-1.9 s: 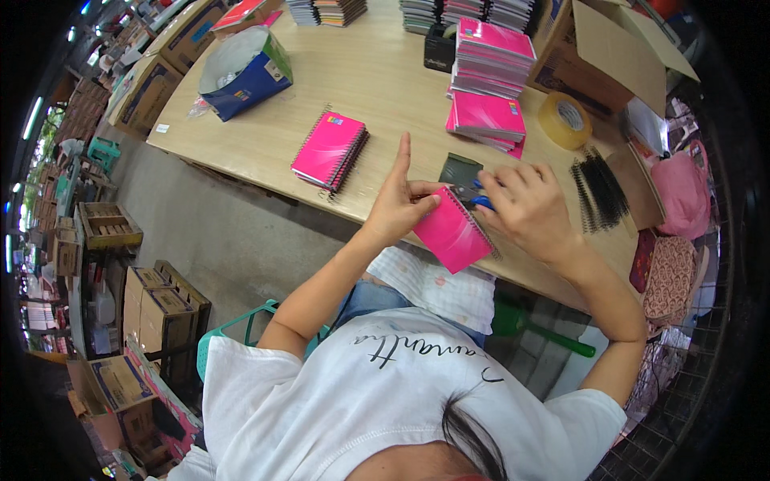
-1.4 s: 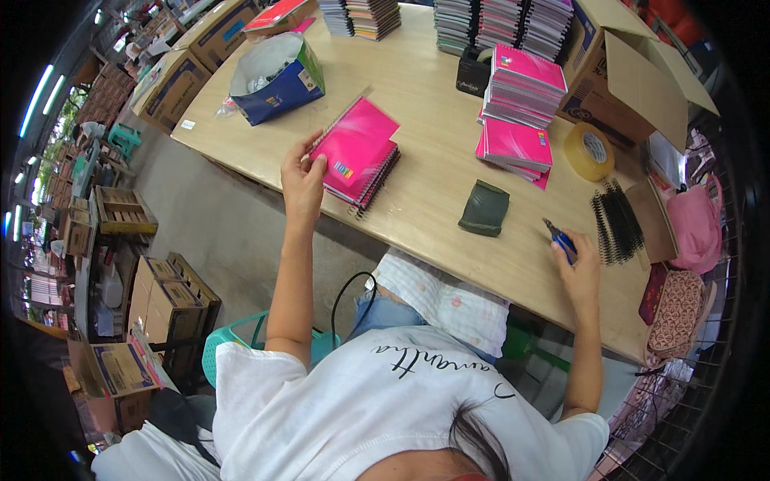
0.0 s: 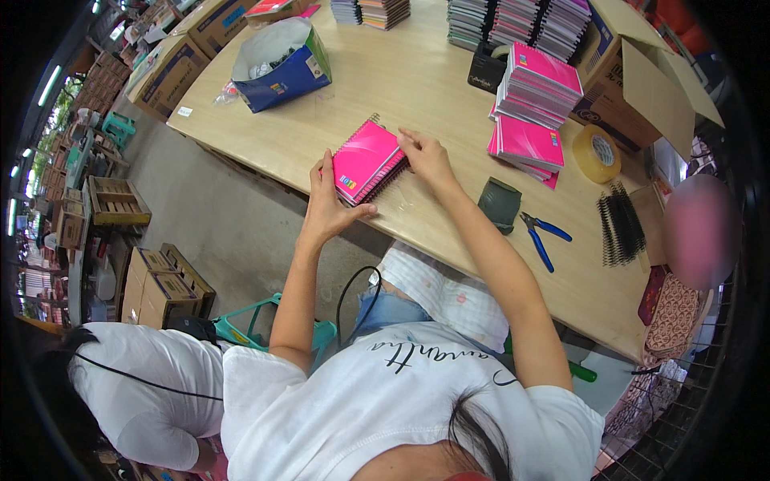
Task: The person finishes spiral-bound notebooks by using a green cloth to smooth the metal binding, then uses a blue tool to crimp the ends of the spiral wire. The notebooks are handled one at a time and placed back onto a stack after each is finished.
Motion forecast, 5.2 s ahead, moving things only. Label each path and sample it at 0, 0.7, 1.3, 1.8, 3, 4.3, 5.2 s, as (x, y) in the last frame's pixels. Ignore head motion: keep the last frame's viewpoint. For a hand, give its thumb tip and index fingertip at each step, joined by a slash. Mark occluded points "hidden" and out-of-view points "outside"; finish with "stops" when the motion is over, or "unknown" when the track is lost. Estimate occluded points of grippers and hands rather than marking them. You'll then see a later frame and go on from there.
dark green cloth pad: (499, 204) (480, 180) (482, 180) (482, 180) (482, 180) (537, 237) (547, 227)
pink notebook: (529, 141) (543, 151) (543, 140) (469, 222) (474, 226) (479, 225) (490, 222)
black spiral wire coil: hidden hidden hidden hidden (524, 244) (528, 265) (516, 234)
left hand: (373, 208)/(327, 151) (543, 153)/(567, 149) (567, 135)/(578, 129) (461, 220)/(464, 200) (475, 226)/(465, 210) (483, 236)/(463, 203) (498, 226)/(487, 200)
right hand: (398, 136)/(399, 138) (470, 209)/(474, 175) (594, 214)/(606, 212) (598, 220)/(598, 209) (519, 247)/(519, 236) (550, 238)/(520, 227) (553, 223)/(532, 214)

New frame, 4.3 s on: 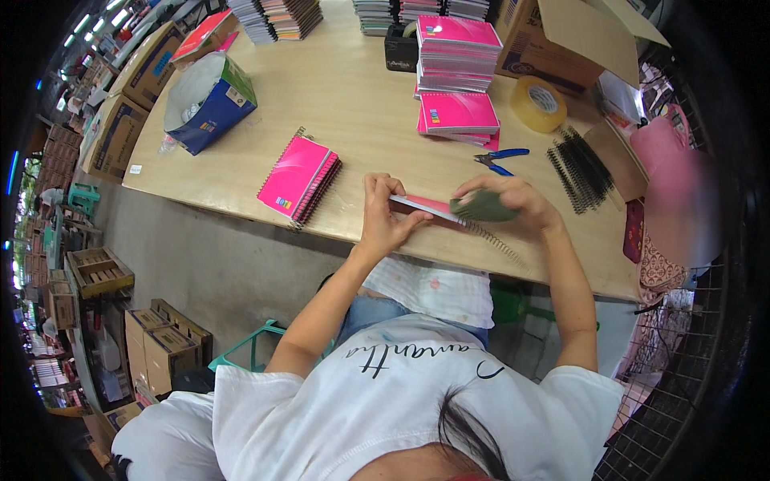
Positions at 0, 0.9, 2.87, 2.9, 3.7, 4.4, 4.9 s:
blue-handled pliers: (497, 160) (497, 160) (497, 160) (497, 160) (474, 179) (476, 196) (472, 200)
dark green cloth pad: (484, 206) (496, 192) (450, 174) (453, 172) (440, 185) stops
pink notebook: (427, 208) (439, 202) (442, 210) (440, 209) (448, 232) (446, 236) (442, 240)
black spiral wire coil: (487, 236) (466, 208) (448, 205) (446, 204) (465, 221) (466, 227) (463, 229)
left hand: (433, 218)/(403, 191) (446, 204)/(427, 181) (408, 192)/(397, 164) (407, 193)/(395, 163) (427, 206)/(391, 139) (428, 210)/(395, 141) (428, 206)/(384, 141)
right hand: (498, 204)/(466, 200) (501, 187)/(479, 183) (462, 177)/(453, 155) (470, 176)/(462, 150) (458, 185)/(463, 170) (483, 217)/(479, 180) (481, 221)/(481, 187)

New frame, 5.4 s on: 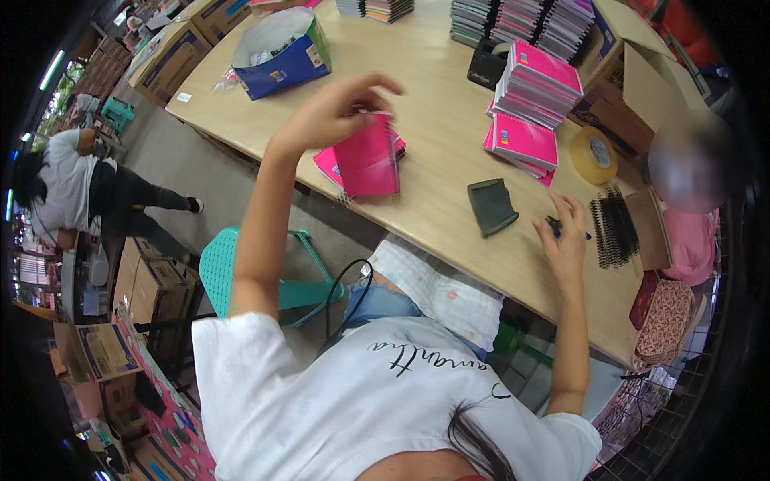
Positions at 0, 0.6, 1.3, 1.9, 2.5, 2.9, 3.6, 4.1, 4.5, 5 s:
dark green cloth pad: (492, 207) (492, 207) (492, 207) (492, 207) (492, 207) (493, 200) (508, 195) stops
pink notebook: (525, 141) (525, 141) (525, 141) (525, 141) (529, 141) (515, 143) (493, 209) (485, 211) (480, 209) (478, 214)
black spiral wire coil: (393, 158) (390, 174) (380, 164) stops
black spiral wire coil: hidden hidden hidden hidden hidden hidden (617, 218) (545, 234) (534, 239) (531, 239)
white patterned cloth: (438, 291) (438, 291) (438, 291) (438, 289) (458, 292) stops
left hand: (373, 122)/(401, 92) (321, 111)/(351, 119) (351, 145)/(345, 116) (376, 284)/(384, 279) (500, 123)/(482, 118) (489, 125)/(479, 115) (472, 201)/(488, 192) (480, 207)/(476, 194) (476, 207)/(470, 195) (481, 215)/(468, 194)
right hand: (536, 222)/(554, 192) (402, 152)/(421, 132) (388, 155)/(414, 140) (414, 311)/(416, 304) (546, 193)/(560, 183) (460, 227)/(494, 189) (621, 215)/(626, 201) (539, 231)/(538, 222) (522, 239)/(521, 225) (513, 232)/(520, 231)

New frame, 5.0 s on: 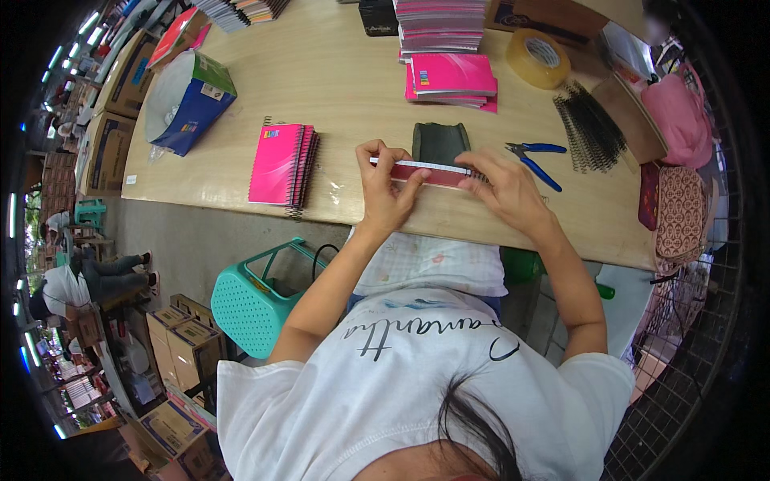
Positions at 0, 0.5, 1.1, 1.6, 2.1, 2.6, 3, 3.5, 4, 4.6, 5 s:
dark green cloth pad: (440, 144) (446, 157) (483, 180) (483, 139) (479, 133) (479, 133) (499, 166) (486, 156) (459, 163) (442, 149) (461, 131)
pink notebook: (422, 173) (410, 175) (427, 174) (430, 173) (429, 171) (426, 169) (433, 169) (439, 169) (439, 177) (449, 180) (446, 175)
black spiral wire coil: (488, 179) (482, 189) (495, 198) (499, 208) (497, 185) (507, 169) (506, 191) (494, 188) (471, 194) (463, 177) (456, 162)
left hand: (427, 173)/(404, 156) (422, 181)/(391, 161) (440, 179)/(410, 157) (440, 176)/(409, 156) (441, 174)/(411, 156) (438, 174)/(407, 156) (449, 176)/(413, 148) (454, 179)/(415, 152) (415, 157)/(404, 142) (420, 160)/(405, 136) (414, 161)/(396, 126)
right hand: (466, 180)/(473, 174) (464, 158)/(418, 138) (477, 176)/(468, 168) (486, 151)/(493, 129) (467, 187)/(469, 166) (464, 180)/(461, 150) (488, 167)/(480, 157) (476, 156)/(469, 160) (458, 160)/(454, 149) (451, 139)/(442, 148) (466, 138)/(463, 123)

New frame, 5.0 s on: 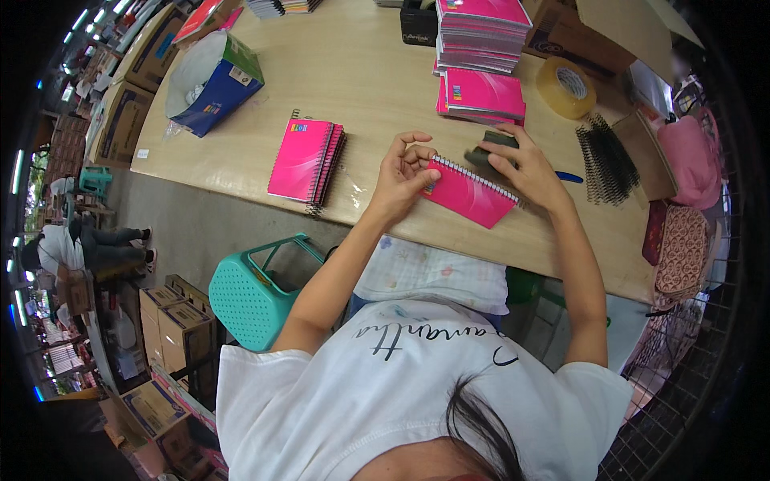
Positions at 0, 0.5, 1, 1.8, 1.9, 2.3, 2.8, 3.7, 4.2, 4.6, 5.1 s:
blue-handled pliers: (564, 178) (556, 175) (499, 166) (564, 199) (560, 202) (580, 205) stops
dark green cloth pad: (492, 153) (488, 166) (488, 166) (488, 166) (488, 166) (488, 166) (488, 166) (488, 166) (529, 158) (535, 156) (535, 156)
pink notebook: (468, 192) (467, 205) (460, 214) (277, 141) (282, 153) (297, 157) (302, 157) (299, 158) (292, 157) stops
pink notebook: (484, 93) (484, 93) (484, 93) (484, 93) (484, 93) (484, 93) (484, 93) (484, 93) (483, 92) (476, 90) (440, 164)
black spiral wire coil: (479, 180) (483, 195) (479, 203) (275, 108) (272, 125) (276, 143) (281, 147) (278, 141) (274, 147) stops
black spiral wire coil: hidden hidden hidden hidden hidden hidden hidden hidden hidden (592, 154) (576, 144)
left hand: (441, 174)/(426, 137) (448, 179)/(421, 117) (449, 184)/(410, 120) (219, 136)/(226, 121) (232, 157)/(236, 145) (258, 181)/(259, 174) (255, 175)/(248, 154) (271, 156)/(266, 134) (460, 83)/(440, 75) (441, 84)/(428, 75) (417, 171)/(423, 148)
right hand: (492, 159)/(490, 143) (546, 180)/(553, 155) (490, 177)/(489, 157) (558, 202)/(568, 192) (558, 203)/(569, 187) (515, 192)/(525, 171) (438, 190)/(447, 162) (320, 205)/(347, 146) (523, 184)/(543, 144) (582, 164)/(592, 153) (572, 160)/(569, 134)

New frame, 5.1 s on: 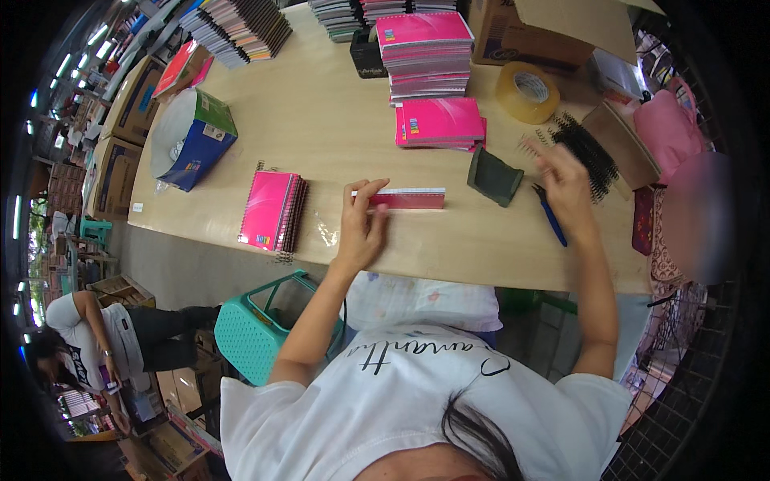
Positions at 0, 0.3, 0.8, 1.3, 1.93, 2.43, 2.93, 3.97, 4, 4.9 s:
dark green cloth pad: (494, 177) (494, 177) (494, 177) (494, 177) (495, 174) (468, 199) (481, 201) (445, 198) (439, 199) (428, 184)
pink notebook: (401, 198) (407, 204) (407, 204) (410, 204) (408, 212) (416, 207) (424, 211) (431, 216) (431, 216) (421, 220)
black spiral wire coil: (538, 150) (482, 198) (480, 203) (494, 210) (481, 226) (491, 230) (494, 234) (468, 226) (457, 228) (437, 203)
left hand: (383, 207)/(385, 184) (406, 200)/(394, 193) (408, 197)/(395, 189) (410, 198)/(398, 190) (425, 214)/(395, 192) (430, 212)/(399, 190) (435, 215)/(405, 190) (402, 197)/(396, 185) (403, 195)/(396, 183) (393, 204)/(366, 157)
right hand: (537, 168)/(529, 142) (476, 199)/(470, 186) (468, 207)/(463, 196) (451, 206)/(455, 186) (489, 191)/(492, 166) (479, 213)/(465, 190) (488, 204)/(473, 196) (451, 207)/(440, 186) (450, 210)/(440, 189) (542, 208)/(556, 185)

